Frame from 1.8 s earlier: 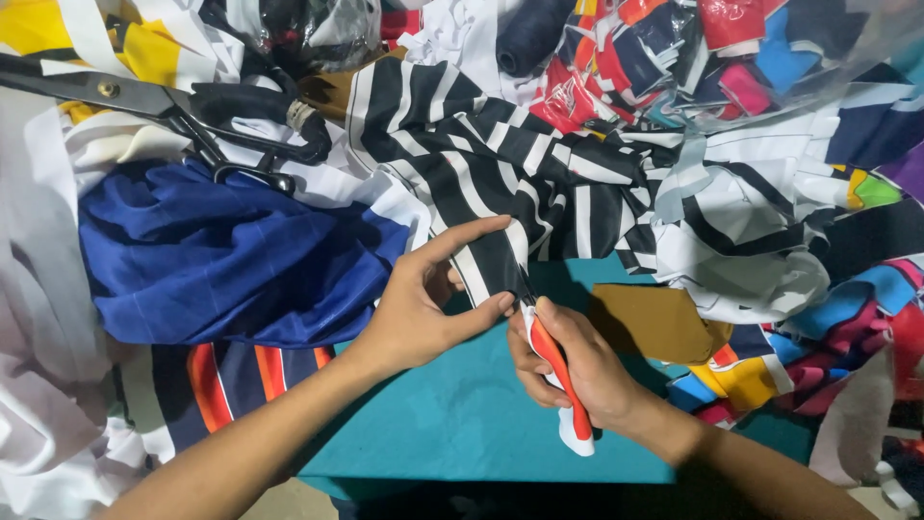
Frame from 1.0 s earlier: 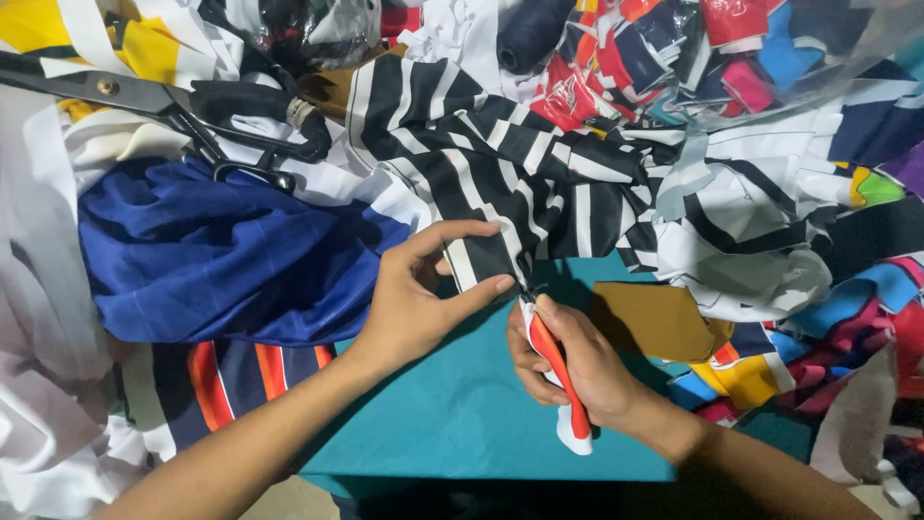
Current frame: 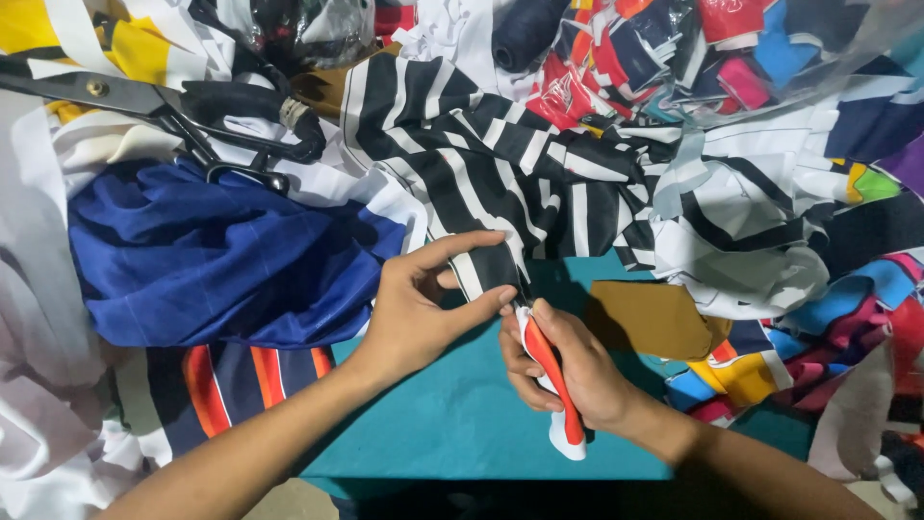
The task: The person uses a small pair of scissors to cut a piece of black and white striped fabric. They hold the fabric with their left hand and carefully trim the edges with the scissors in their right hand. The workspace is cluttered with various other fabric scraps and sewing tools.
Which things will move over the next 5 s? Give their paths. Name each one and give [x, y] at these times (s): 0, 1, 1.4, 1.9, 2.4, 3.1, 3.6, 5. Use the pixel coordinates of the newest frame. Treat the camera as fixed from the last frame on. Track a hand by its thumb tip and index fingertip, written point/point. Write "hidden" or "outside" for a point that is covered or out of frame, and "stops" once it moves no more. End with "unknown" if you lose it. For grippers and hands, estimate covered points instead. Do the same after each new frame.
small red and white scissors: [546, 358] [545, 358] [543, 358] [551, 344] [563, 320] [557, 326] [552, 327] [537, 304]
black and white striped fabric: [492, 170] [494, 171] [490, 171] [492, 167] [505, 152] [490, 149] [485, 154] [475, 147]
left hand: [510, 293]/[504, 239] [517, 300]/[512, 243] [518, 299]/[511, 242] [516, 256]/[515, 225] [526, 240]/[519, 192] [519, 252]/[518, 218] [519, 256]/[515, 227] [506, 236]/[506, 197]
right hand: [540, 303]/[518, 355] [538, 303]/[527, 364] [539, 303]/[529, 366] [548, 284]/[521, 325] [562, 264]/[524, 299] [560, 275]/[535, 324] [554, 277]/[527, 328] [539, 247]/[505, 289]

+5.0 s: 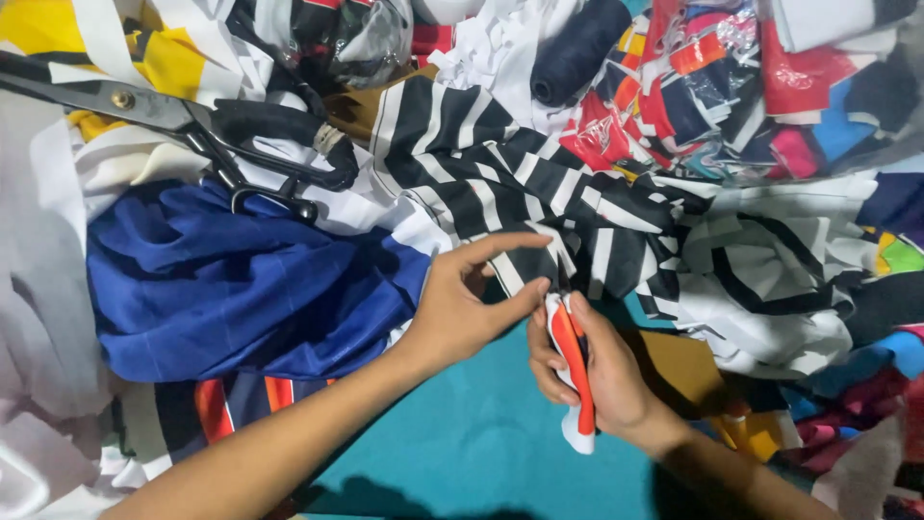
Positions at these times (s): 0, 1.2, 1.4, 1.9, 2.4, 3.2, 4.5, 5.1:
small red and white scissors: [569, 351] [571, 280] stops
left hand: [547, 284]/[550, 244] [540, 229]/[544, 167] [537, 234]/[544, 171] [535, 239]/[539, 171] [535, 241]/[537, 168] [532, 237]/[530, 162] [536, 237]/[530, 162] [539, 241]/[535, 166]
right hand: [575, 293]/[535, 331] [574, 235]/[548, 282] [570, 235]/[552, 276] [569, 238]/[563, 281] [566, 237]/[558, 277] [567, 239]/[562, 282] stops

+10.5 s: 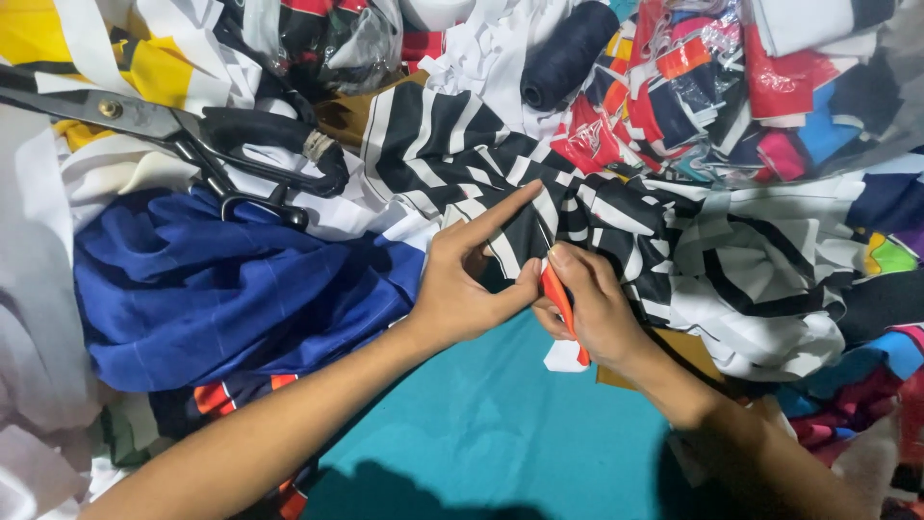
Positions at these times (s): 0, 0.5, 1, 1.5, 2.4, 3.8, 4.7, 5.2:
small red and white scissors: [559, 296] [558, 296] [559, 295] [558, 294] [560, 295] [560, 295] [601, 261] [603, 258]
left hand: [532, 263]/[532, 185] [534, 264]/[536, 185] [531, 267]/[534, 188] [531, 270]/[534, 190] [531, 268]/[536, 189] [493, 219]/[497, 157] [523, 229]/[531, 193] [499, 206]/[513, 190]
right hand: [557, 248]/[544, 294] [556, 248]/[531, 294] [557, 247]/[533, 294] [559, 248]/[542, 291] [556, 248]/[534, 295] [562, 251]/[534, 286] [568, 241]/[557, 242] [570, 243]/[565, 242]

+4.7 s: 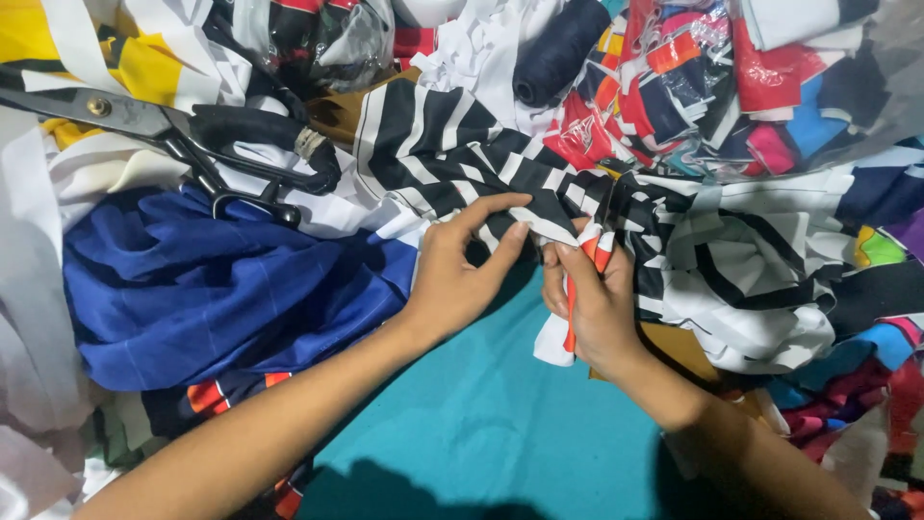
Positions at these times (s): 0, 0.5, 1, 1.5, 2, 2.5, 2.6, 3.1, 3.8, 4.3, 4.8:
small red and white scissors: [593, 257] [595, 254] [569, 306] [541, 292] [552, 283] [549, 289] [545, 288] [547, 306] [541, 285] stops
left hand: [515, 226]/[522, 190] [490, 203]/[504, 187] [510, 219]/[513, 180] [508, 222]/[510, 177] [507, 227]/[509, 173] [514, 237]/[515, 177] [512, 236]/[512, 176] [486, 210]/[478, 148] [494, 221]/[488, 158] [496, 220]/[489, 154] [508, 225]/[501, 157]
right hand: [560, 237]/[549, 238] [562, 240]/[557, 238] [594, 285]/[539, 273] [549, 261]/[515, 274] [554, 251]/[538, 288] [547, 249]/[545, 303] [545, 251]/[544, 303] [549, 279]/[517, 288] [549, 258]/[517, 247] stops

